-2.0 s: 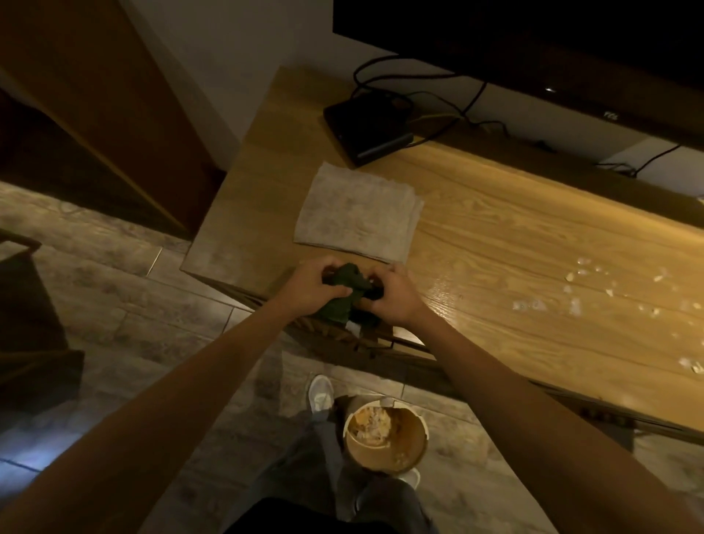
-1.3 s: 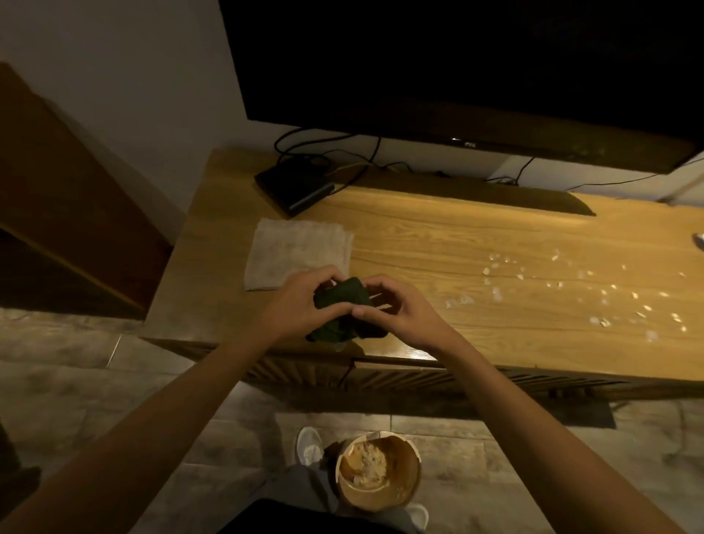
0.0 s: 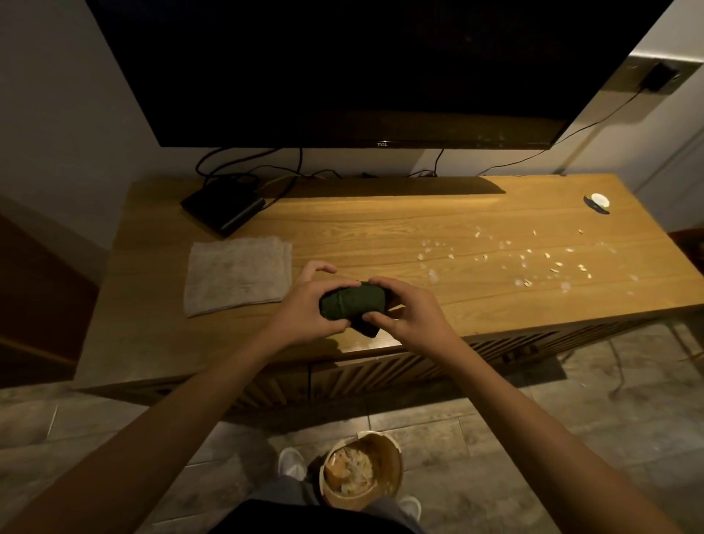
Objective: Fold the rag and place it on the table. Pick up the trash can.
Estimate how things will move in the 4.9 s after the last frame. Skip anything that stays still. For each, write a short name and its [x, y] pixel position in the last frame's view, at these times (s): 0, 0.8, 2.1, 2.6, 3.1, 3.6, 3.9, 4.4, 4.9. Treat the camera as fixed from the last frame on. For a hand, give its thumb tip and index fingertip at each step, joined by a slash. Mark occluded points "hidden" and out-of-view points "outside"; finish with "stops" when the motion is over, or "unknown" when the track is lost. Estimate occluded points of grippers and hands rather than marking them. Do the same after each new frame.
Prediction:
green rag: [353, 303] [390, 329] [395, 316] stops
round beige trash can: [361, 470] [361, 470] [361, 470] [361, 470] [358, 468] [364, 466] [392, 481] [431, 487] [429, 459]
left hand: [347, 323]/[356, 282] [388, 348]/[392, 320] [402, 461]/[378, 411] outside [370, 497]/[373, 504] [380, 493]/[368, 500] [415, 507]/[398, 519] [460, 526]/outside [440, 482]/[429, 499]
right hand: [365, 315]/[366, 279] [407, 339]/[402, 315] [463, 399]/[441, 381] [436, 457]/[427, 451] [392, 448]/[393, 439] [402, 448]/[399, 440] [431, 454]/[425, 445] [481, 459]/[472, 448] [460, 368]/[448, 363]

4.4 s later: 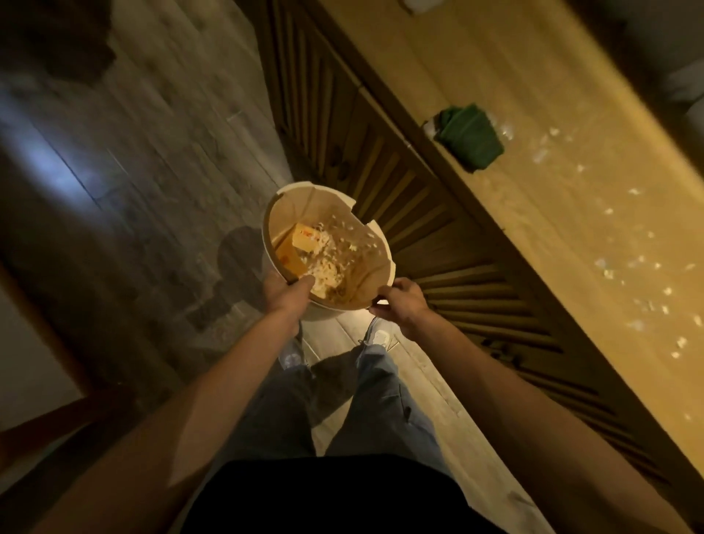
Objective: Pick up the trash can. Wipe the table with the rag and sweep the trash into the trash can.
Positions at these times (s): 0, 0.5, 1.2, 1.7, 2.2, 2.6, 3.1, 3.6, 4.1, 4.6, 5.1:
green rag: [470, 137] [470, 137] [434, 139] [546, 40] [550, 57] [503, 75] [399, 192] [473, 129] [618, 35] [564, 77] [519, 105]
round beige trash can: [328, 248] [350, 230] [391, 201] [384, 207] [377, 215] [389, 202] [396, 202] [418, 212] [405, 212] stops
left hand: [312, 280]/[291, 269] [336, 239]/[317, 246] [376, 210]/[355, 236] [365, 223]/[356, 235] [355, 233]/[351, 248] [367, 227]/[369, 235] [379, 224]/[370, 236] [396, 226]/[387, 234] [391, 227]/[376, 248] [382, 236]/[376, 242] [383, 236]/[377, 250]
right hand: [378, 290]/[383, 284] [452, 216]/[449, 208] [442, 154]/[433, 134] [567, 33]/[564, 15] [572, 20]/[559, 23] [516, 58]/[511, 54] [413, 194]/[393, 178] [502, 95]/[490, 96] [617, 31]/[621, 25] [584, 47]/[576, 50] [532, 87]/[529, 82]

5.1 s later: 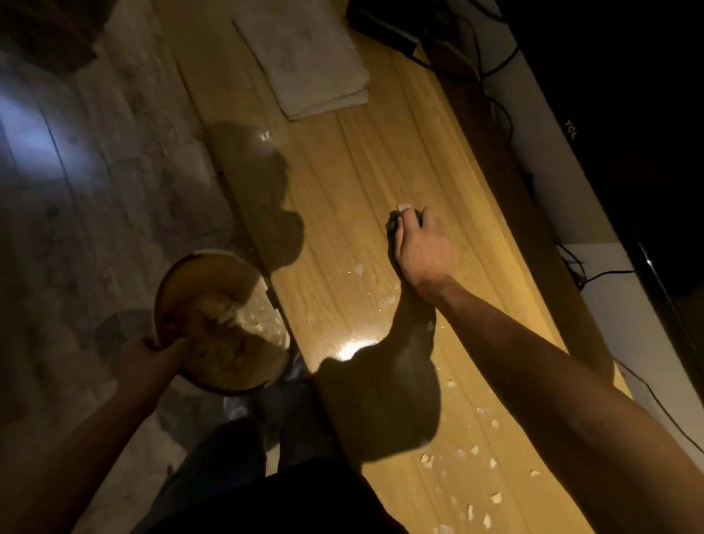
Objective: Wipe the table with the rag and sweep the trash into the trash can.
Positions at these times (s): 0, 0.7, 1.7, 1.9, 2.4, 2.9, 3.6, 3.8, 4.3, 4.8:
green rag: [405, 229] [244, 352] [488, 253] [435, 276] [207, 430] [296, 392] [548, 280] [514, 275] [496, 277] [392, 327]
round beige trash can: [221, 322] [208, 368] [236, 366] [237, 373] [210, 401] [214, 425] [249, 398] [249, 393] [252, 397] [246, 407]
left hand: [188, 342]/[175, 356] [179, 378]/[164, 386] [196, 389]/[185, 402] [196, 394]/[186, 411] [179, 424]/[161, 435] [180, 438]/[169, 429] [214, 418]/[198, 438] [209, 421]/[200, 433] [214, 421]/[209, 435] [208, 429]/[192, 447]
right hand: [399, 223]/[407, 213] [235, 343]/[246, 332] [494, 248]/[505, 235] [438, 265]/[449, 249] [211, 400]/[213, 375] [317, 370]/[319, 366] [563, 263]/[565, 265] [521, 261]/[515, 264] [508, 262]/[506, 262] [400, 314]/[407, 312]

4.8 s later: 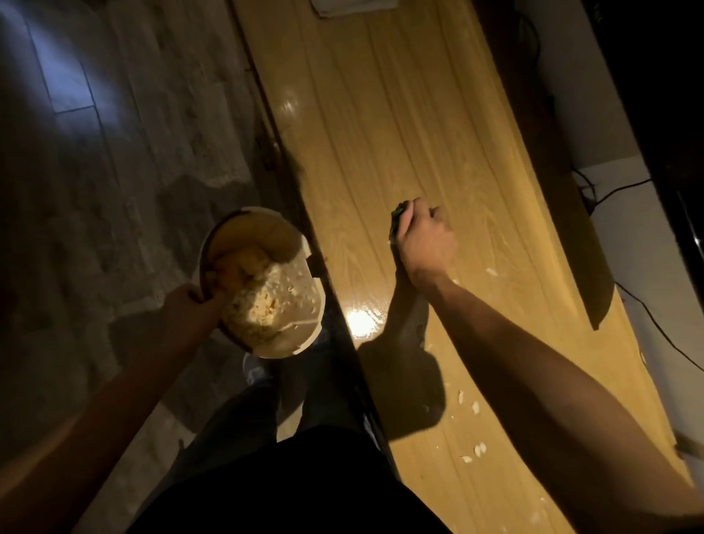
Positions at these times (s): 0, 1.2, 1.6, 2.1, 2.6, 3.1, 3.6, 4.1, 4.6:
green rag: [403, 222] [544, 254] [561, 250] [484, 249] [260, 345] [380, 321] [582, 279] [513, 293] [303, 399]
round beige trash can: [262, 283] [274, 318] [279, 323] [282, 334] [272, 348] [266, 356] [282, 343] [293, 354] [291, 399]
left hand: [227, 294]/[211, 309] [244, 333]/[229, 350] [241, 339]/[232, 350] [241, 348]/[234, 352] [239, 363]/[224, 376] [236, 367]/[218, 380] [241, 364]/[234, 377] [255, 378]/[246, 391] [267, 406]/[250, 421]
right hand: [412, 205]/[418, 211] [575, 231]/[568, 240] [575, 236]/[569, 243] [494, 233]/[492, 232] [260, 346]/[262, 330] [398, 292]/[388, 295] [612, 259]/[598, 268] [526, 281]/[524, 278] [297, 391]/[304, 377]

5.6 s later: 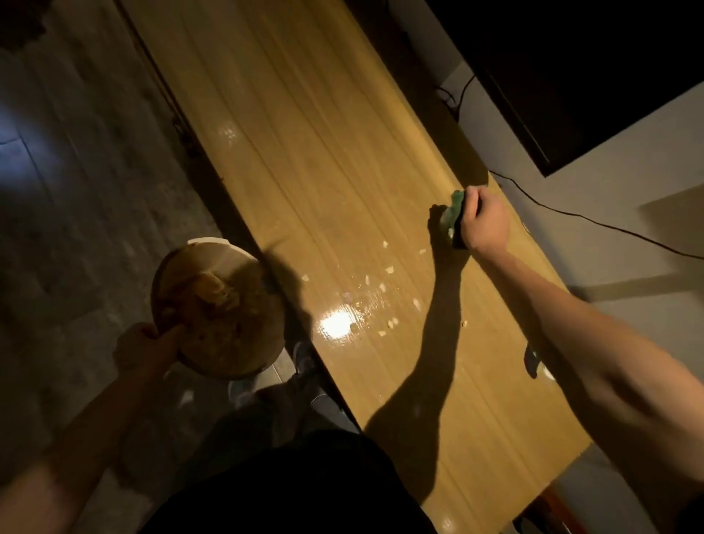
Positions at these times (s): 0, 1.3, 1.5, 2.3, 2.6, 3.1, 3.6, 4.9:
green rag: [455, 216] [192, 371] [205, 369] [450, 267] [488, 223] [407, 262] [228, 382] [519, 264]
round beige trash can: [218, 308] [207, 347] [193, 363] [236, 357] [243, 355] [243, 369] [233, 388] [270, 396]
left hand: [183, 327]/[170, 340] [170, 369]/[156, 379] [162, 382]/[149, 389] [199, 371]/[189, 390] [205, 379]/[199, 388] [207, 390]/[199, 402] [195, 408]/[182, 425] [235, 429]/[226, 441]
right hand: [473, 188]/[466, 200] [179, 382]/[194, 355] [198, 353]/[206, 345] [470, 245]/[462, 249] [500, 200]/[500, 204] [409, 260]/[411, 250] [218, 385]/[225, 369] [528, 248]/[532, 252]

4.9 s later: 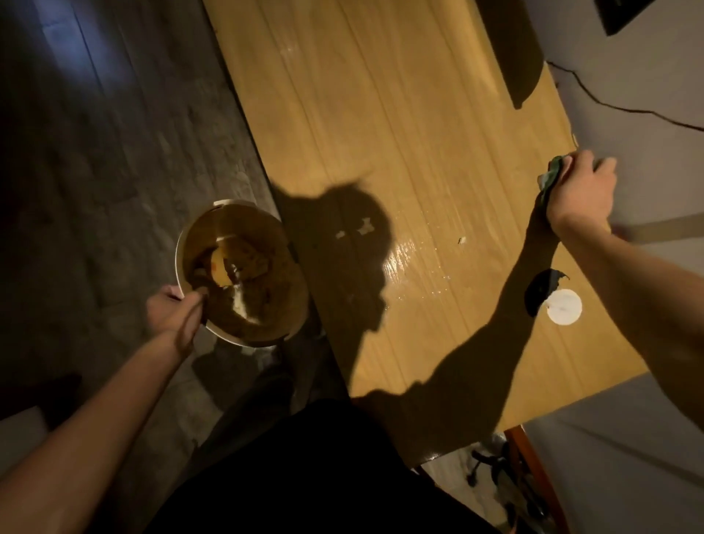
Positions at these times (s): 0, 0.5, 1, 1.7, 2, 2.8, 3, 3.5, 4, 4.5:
green rag: [553, 181] [348, 222] [245, 284] [539, 245] [570, 227] [350, 278] [262, 321] [383, 347] [560, 273] [446, 291]
round beige trash can: [242, 273] [243, 278] [222, 292] [241, 297] [250, 301] [254, 324] [245, 343] [255, 372] [268, 349] [270, 353]
left hand: [203, 294]/[189, 300] [206, 284]/[194, 302] [189, 307]/[183, 310] [205, 309]/[194, 317] [206, 322]/[198, 317] [219, 346]/[210, 351] [210, 358]/[204, 366] [221, 381]/[213, 387] [234, 370]/[222, 376] [239, 374]/[228, 381]
right hand: [569, 157]/[575, 167] [349, 224]/[350, 216] [244, 268]/[254, 262] [569, 220]/[563, 229] [589, 200]/[594, 200] [346, 279]/[353, 274] [253, 329]/[262, 310] [402, 326]/[399, 321] [588, 248]/[586, 251] [441, 289]/[443, 285]

